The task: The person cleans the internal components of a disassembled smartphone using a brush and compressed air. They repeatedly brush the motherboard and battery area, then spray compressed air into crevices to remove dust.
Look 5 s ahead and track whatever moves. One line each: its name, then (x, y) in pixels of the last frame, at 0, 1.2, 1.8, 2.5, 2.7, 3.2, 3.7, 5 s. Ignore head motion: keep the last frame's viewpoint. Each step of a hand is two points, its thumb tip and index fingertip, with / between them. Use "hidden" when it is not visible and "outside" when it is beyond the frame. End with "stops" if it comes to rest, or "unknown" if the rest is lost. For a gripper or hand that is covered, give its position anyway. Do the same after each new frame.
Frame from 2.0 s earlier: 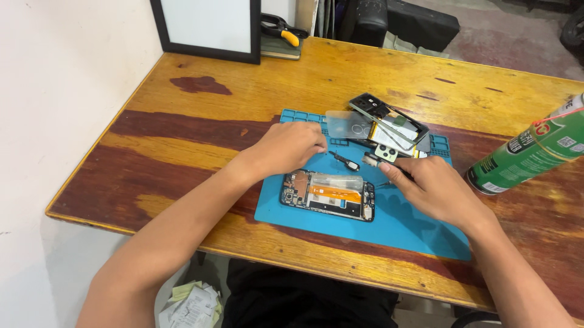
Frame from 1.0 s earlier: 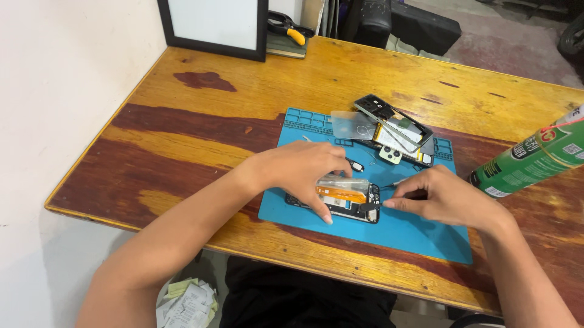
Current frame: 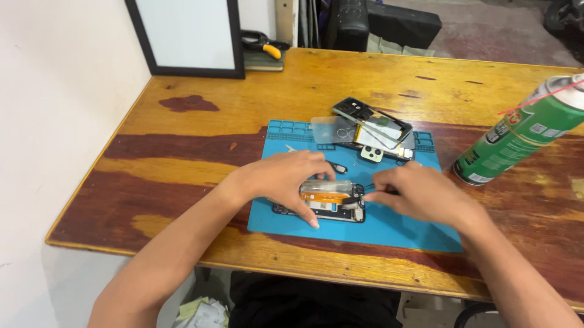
black toothbrush: (376, 194) (377, 201) (368, 197) (377, 182) (378, 205) (368, 217) (376, 214) (364, 215)
left hand: (312, 228)/(330, 180) (313, 231)/(328, 184) (320, 230)/(328, 187) (325, 227)/(329, 178) (327, 208)/(321, 186) stops
right hand: (367, 202)/(387, 198) (365, 208)/(385, 205) (359, 204)/(368, 195) (384, 189)/(378, 193) (383, 209)/(377, 207) (367, 220)/(382, 225) (377, 217)/(399, 226) (363, 216)/(395, 235)

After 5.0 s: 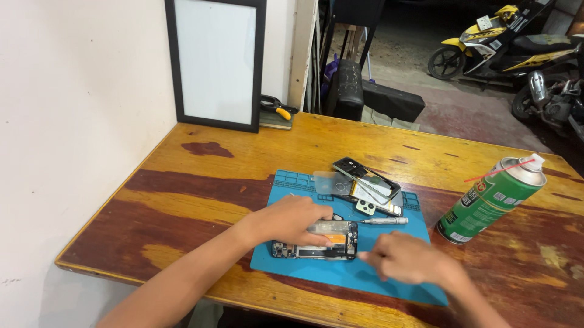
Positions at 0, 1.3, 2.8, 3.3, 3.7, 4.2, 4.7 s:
black toothbrush: (361, 256) (351, 258) (350, 254) (368, 246) (370, 246) (366, 235) (366, 239)
right hand: (360, 257)/(389, 278) (352, 261)/(378, 277) (351, 257)/(381, 270) (369, 250)/(398, 264) (372, 246)/(388, 252) (366, 235)/(378, 233) (368, 241)/(386, 245)

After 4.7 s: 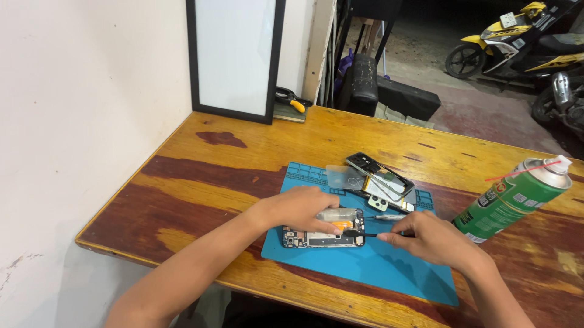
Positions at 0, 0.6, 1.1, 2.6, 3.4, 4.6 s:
opened smartphone with orange flex cable: (324, 229) (323, 227) (322, 226) (342, 239) stops
black toothbrush: (377, 235) (375, 229) (374, 222) (373, 202) stops
left hand: (337, 236)/(327, 217) (337, 233)/(327, 213) (336, 229)/(326, 210) (358, 218)/(350, 220) (357, 218)/(346, 219) (358, 216)/(351, 215)
right hand: (379, 238)/(397, 243) (376, 232)/(386, 228) (377, 228)/(385, 222) (368, 218)/(365, 221) (364, 219)/(363, 218) (367, 215)/(366, 216)

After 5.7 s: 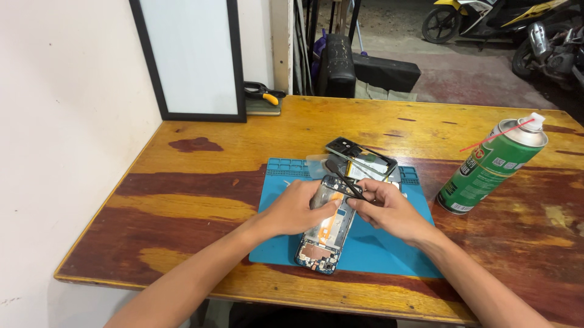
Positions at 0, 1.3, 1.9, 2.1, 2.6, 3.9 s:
black toothbrush: (350, 185) (555, 98) (496, 101) (490, 115) (431, 150) (435, 153)
green spray can with red straw: (491, 166) (484, 162) (478, 166) (473, 171) (428, 181) (432, 182)
left hand: (338, 205)/(329, 206) (337, 204)/(339, 201) (339, 206)/(340, 205) stops
right hand: (352, 204)/(351, 204) (547, 108)/(492, 122) (526, 113)/(479, 124) (510, 124)/(468, 141) (421, 169)/(424, 168) (420, 170)/(434, 171)

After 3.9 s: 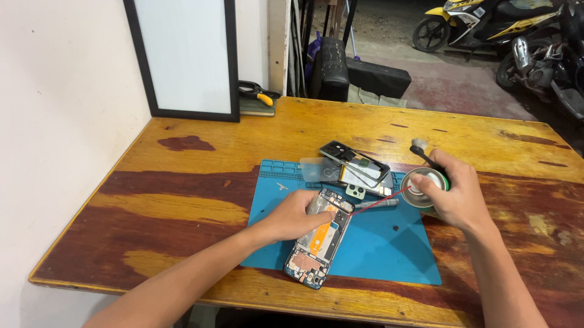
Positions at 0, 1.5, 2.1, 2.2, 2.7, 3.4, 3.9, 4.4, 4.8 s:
opened smartphone with orange flex cable: (319, 239) (318, 236) (315, 233) (315, 233) (313, 242) stops
black toothbrush: (429, 161) hidden (364, 207) (364, 209) (356, 218) stops
green spray can with red straw: (425, 190) (495, 179) stops
left hand: (333, 214)/(333, 214) (330, 213)/(328, 212) (326, 203)/(328, 208) (326, 205)/(327, 208) (322, 215)/(306, 197) (318, 208)/(315, 197) stops
right hand: (415, 177)/(427, 179) (572, 159)/(537, 161) (368, 206)/(392, 220) (366, 214)/(370, 211) (365, 228)/(351, 215) (363, 227)/(348, 211) (361, 223)/(347, 209) (363, 230)/(348, 215) (350, 221)/(359, 223)

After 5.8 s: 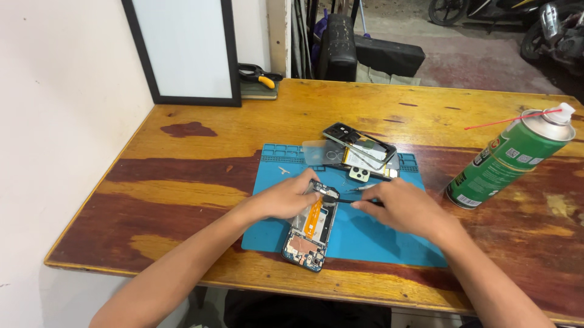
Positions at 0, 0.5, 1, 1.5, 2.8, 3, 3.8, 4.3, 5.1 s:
black toothbrush: (356, 201) (358, 204) (352, 199) (353, 201) (358, 199) (354, 205) (361, 205) (359, 192) (350, 181)
left hand: (320, 194)/(317, 184) (319, 193)/(317, 184) (318, 193)/(317, 185) (318, 193)/(316, 185) (318, 194)/(316, 184) (319, 194)/(316, 184) (319, 194)/(317, 183) (322, 197)/(320, 186) (335, 202)/(340, 191)
right hand: (358, 205)/(363, 204) (360, 210)/(368, 206) (354, 204)/(361, 201) (352, 208)/(360, 206) (356, 207)/(364, 201) (355, 211)/(362, 207) (359, 214)/(369, 213) (360, 200)/(373, 203) (344, 209)/(344, 208)

